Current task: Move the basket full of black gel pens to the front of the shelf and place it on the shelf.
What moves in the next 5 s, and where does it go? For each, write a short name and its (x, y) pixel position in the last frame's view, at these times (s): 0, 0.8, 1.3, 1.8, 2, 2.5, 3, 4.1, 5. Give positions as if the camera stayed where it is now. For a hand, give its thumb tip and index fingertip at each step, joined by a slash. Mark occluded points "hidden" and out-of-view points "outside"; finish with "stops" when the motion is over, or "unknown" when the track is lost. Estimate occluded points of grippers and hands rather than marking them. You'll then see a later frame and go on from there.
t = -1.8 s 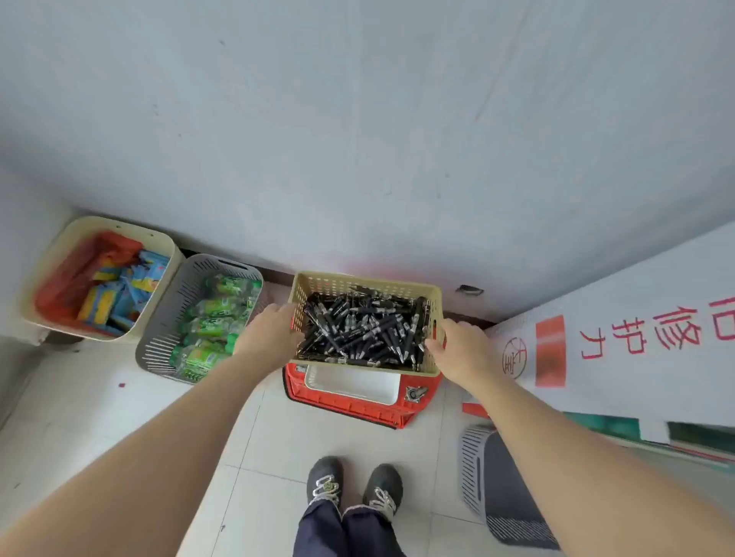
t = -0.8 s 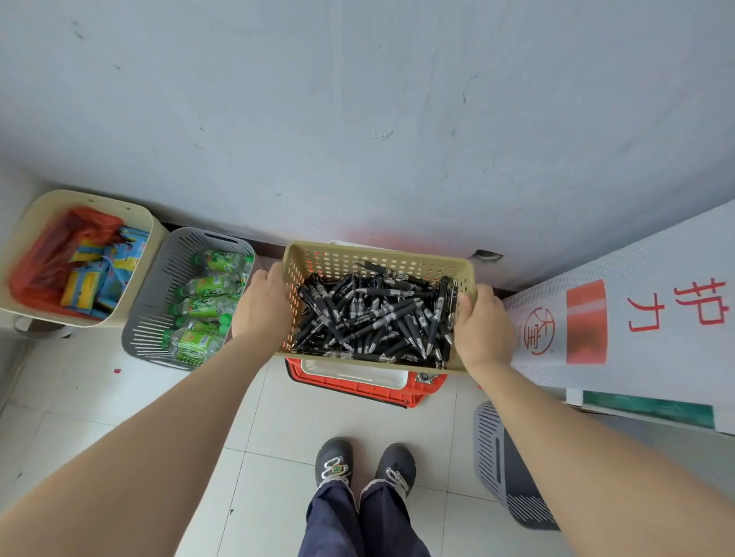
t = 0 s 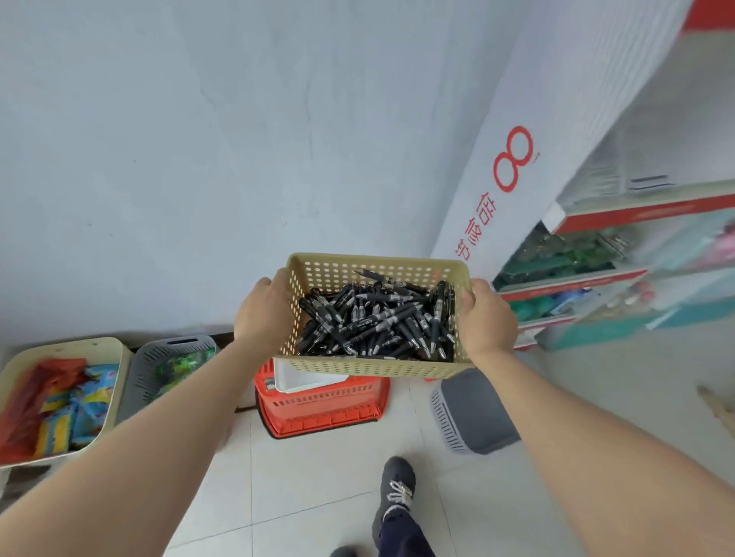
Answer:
yellow perforated basket of pens: (377, 316) outside outside outside outside hidden hidden hidden hidden
left hand: (276, 294)/(286, 272) (662, 374)/(693, 350) outside outside outside outside unknown
right hand: (469, 289)/(471, 289) outside outside outside unknown

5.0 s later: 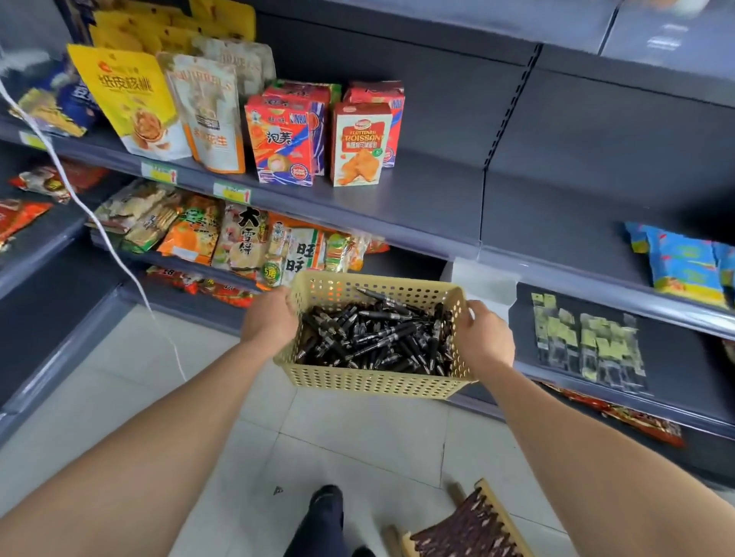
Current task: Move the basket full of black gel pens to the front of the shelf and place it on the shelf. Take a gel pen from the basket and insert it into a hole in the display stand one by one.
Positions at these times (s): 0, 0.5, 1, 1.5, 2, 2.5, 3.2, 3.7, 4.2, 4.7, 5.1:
yellow perforated basket of pens: (377, 335) (371, 300) (382, 296) (380, 291) (383, 297) (382, 288) (395, 279) (403, 278) (410, 280) stops
left hand: (282, 302)/(289, 304) (302, 282)/(304, 281) (322, 287)/(320, 277) (329, 284)/(325, 273) (324, 295)/(324, 287) (326, 289)/(333, 288) (358, 285)/(362, 282) (378, 289)/(370, 277) (388, 282)/(390, 267) (398, 288)/(400, 286) (404, 276)/(405, 270)
right hand: (466, 307)/(466, 304) (440, 298)/(436, 284) (438, 281)/(432, 276) (431, 279)/(426, 270) (434, 277)/(430, 270) (429, 264)/(425, 259) (415, 243)/(420, 246) (410, 265)/(409, 260) (414, 289)/(408, 272) (424, 271)/(412, 263) (413, 252)/(411, 264)

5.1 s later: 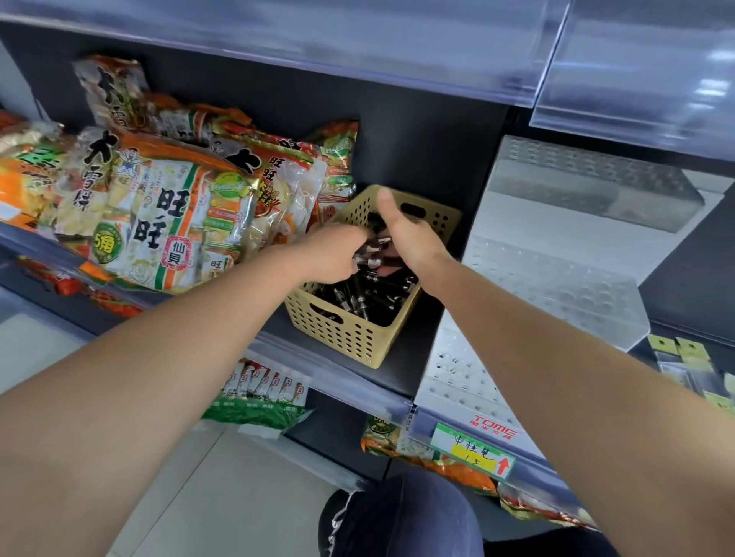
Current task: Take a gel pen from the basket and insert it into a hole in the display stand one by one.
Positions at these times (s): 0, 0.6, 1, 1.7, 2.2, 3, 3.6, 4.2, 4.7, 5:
bunch of black gel pens: hidden hidden hidden (349, 297) (342, 257) (336, 252) (337, 234) (314, 218) (259, 195) (287, 206)
left hand: (358, 264)/(363, 252) (330, 276)/(324, 292) (367, 276)/(366, 286) (390, 298)/(373, 292) (378, 265)/(365, 253) (363, 263)/(360, 257) (371, 219)/(364, 226) (339, 203)/(345, 207) (290, 192)/(279, 184) (316, 200)/(320, 198)
right hand: (370, 197)/(375, 237) (380, 277)/(373, 282) (371, 276)/(364, 267) (387, 226)/(380, 247) (385, 239)/(379, 240) (404, 223)/(399, 220) (382, 249)/(375, 237) (353, 242)/(352, 272) (377, 265)/(380, 264) (365, 237)/(359, 245)

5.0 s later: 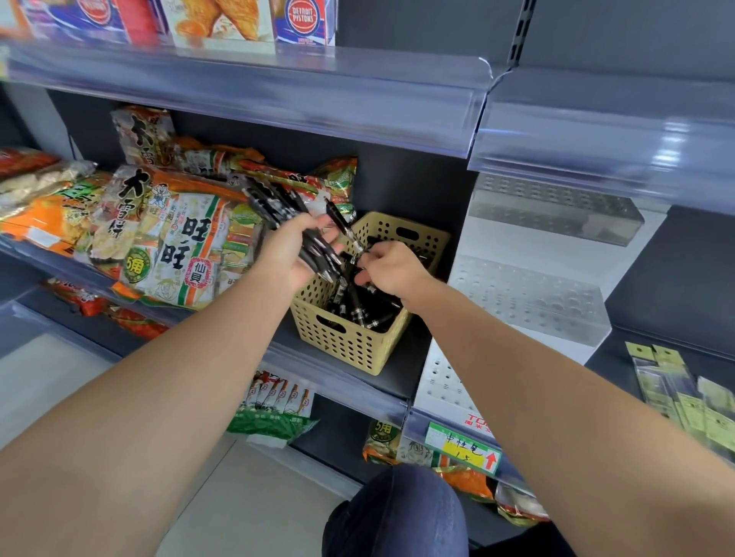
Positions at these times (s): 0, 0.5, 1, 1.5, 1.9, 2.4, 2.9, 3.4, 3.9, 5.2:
bunch of black gel pens: (296, 230) (335, 235) (373, 256) (471, 266) (510, 287) (520, 294) (527, 304) (523, 301) stops
black gel pen: hidden hidden (447, 280) (607, 264) (617, 253) (673, 262) (667, 249) (643, 253) (609, 264) (617, 270)
left hand: (321, 224)/(325, 222) (374, 231)/(374, 233) (409, 247)/(408, 247) (516, 279)/(506, 286) (550, 299)/(542, 299) (561, 299)/(548, 305) (552, 309)/(557, 313) (550, 310)/(556, 312) (555, 309)/(562, 311) (555, 306)/(559, 305)
right hand: (363, 255)/(358, 262) (379, 263)/(366, 276) (439, 285)/(445, 287) (591, 247)/(603, 254) (568, 265)/(581, 255) (615, 263)/(634, 263) (614, 255)/(633, 251) (608, 269)/(612, 261) (596, 279)/(591, 268) (599, 278)/(594, 283)

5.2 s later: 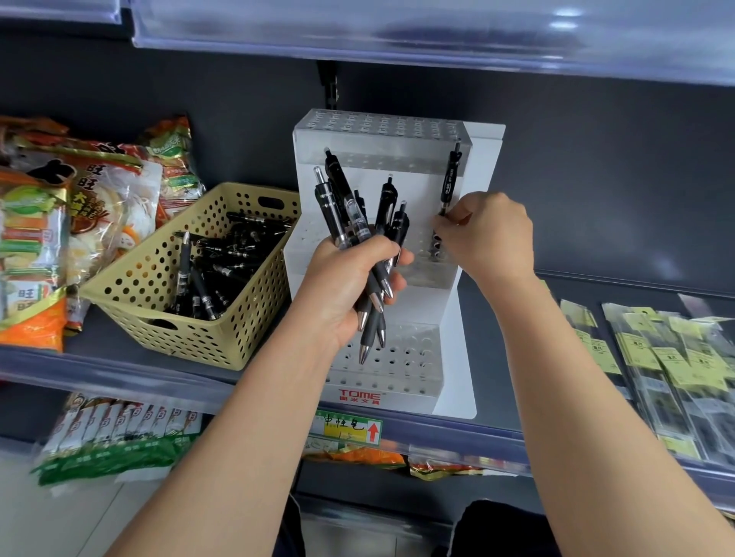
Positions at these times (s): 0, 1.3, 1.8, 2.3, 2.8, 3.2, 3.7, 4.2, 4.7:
bunch of black gel pens: (363, 246) (357, 247) (352, 246) (350, 245) (345, 243) (343, 242) (347, 245) (342, 248) (341, 256)
black gel pen: hidden (448, 155) (443, 157) (439, 157) (431, 173) (425, 190) (426, 195) (418, 193) (418, 193)
black gel pen: hidden hidden hidden hidden hidden hidden hidden (377, 215) (393, 188)
left hand: (396, 252)/(399, 250) (398, 230)/(397, 240) (394, 232)/(391, 244) (392, 235)/(387, 242) (388, 231)/(382, 241) (384, 232)/(382, 239) (387, 239)/(384, 244) (382, 239)/(381, 241) (378, 240)/(382, 244)
right hand: (446, 216)/(444, 223) (436, 167)/(443, 162) (439, 173)/(441, 168) (438, 167)/(436, 169) (434, 185)/(434, 193) (438, 213)/(440, 227) (437, 214)/(442, 232) (384, 192)/(397, 202) (383, 188)/(389, 195)

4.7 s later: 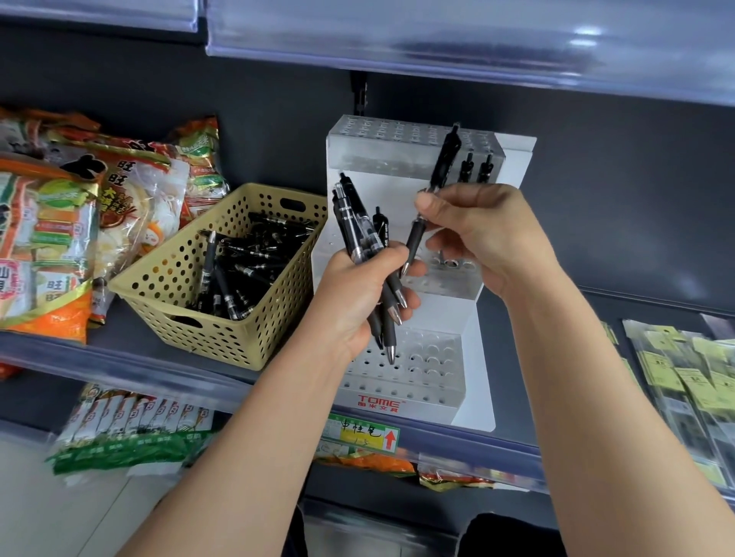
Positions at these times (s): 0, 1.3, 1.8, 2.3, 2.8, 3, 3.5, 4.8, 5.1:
bunch of black gel pens: (370, 262) (366, 265) (363, 264) (365, 264) (366, 261) (356, 260) (361, 264) (352, 257) (357, 255)
black gel pen: hidden hidden hidden hidden (387, 251) (407, 223) (447, 160) (422, 196) (425, 201)
left hand: (407, 248)/(412, 252) (401, 246)/(403, 250) (400, 245)/(401, 250) (404, 244)/(402, 251) (401, 249)/(408, 254) (392, 246)/(398, 251) (395, 253)/(406, 260) (379, 238)/(382, 241) (382, 241)/(392, 251)
right hand: (416, 197)/(420, 204) (446, 207)/(442, 219) (450, 216)/(450, 233) (451, 220)/(449, 232) (385, 227)/(393, 236) (419, 180)/(420, 193) (436, 165)/(442, 162) (424, 204)/(441, 228) (422, 214)/(432, 224)

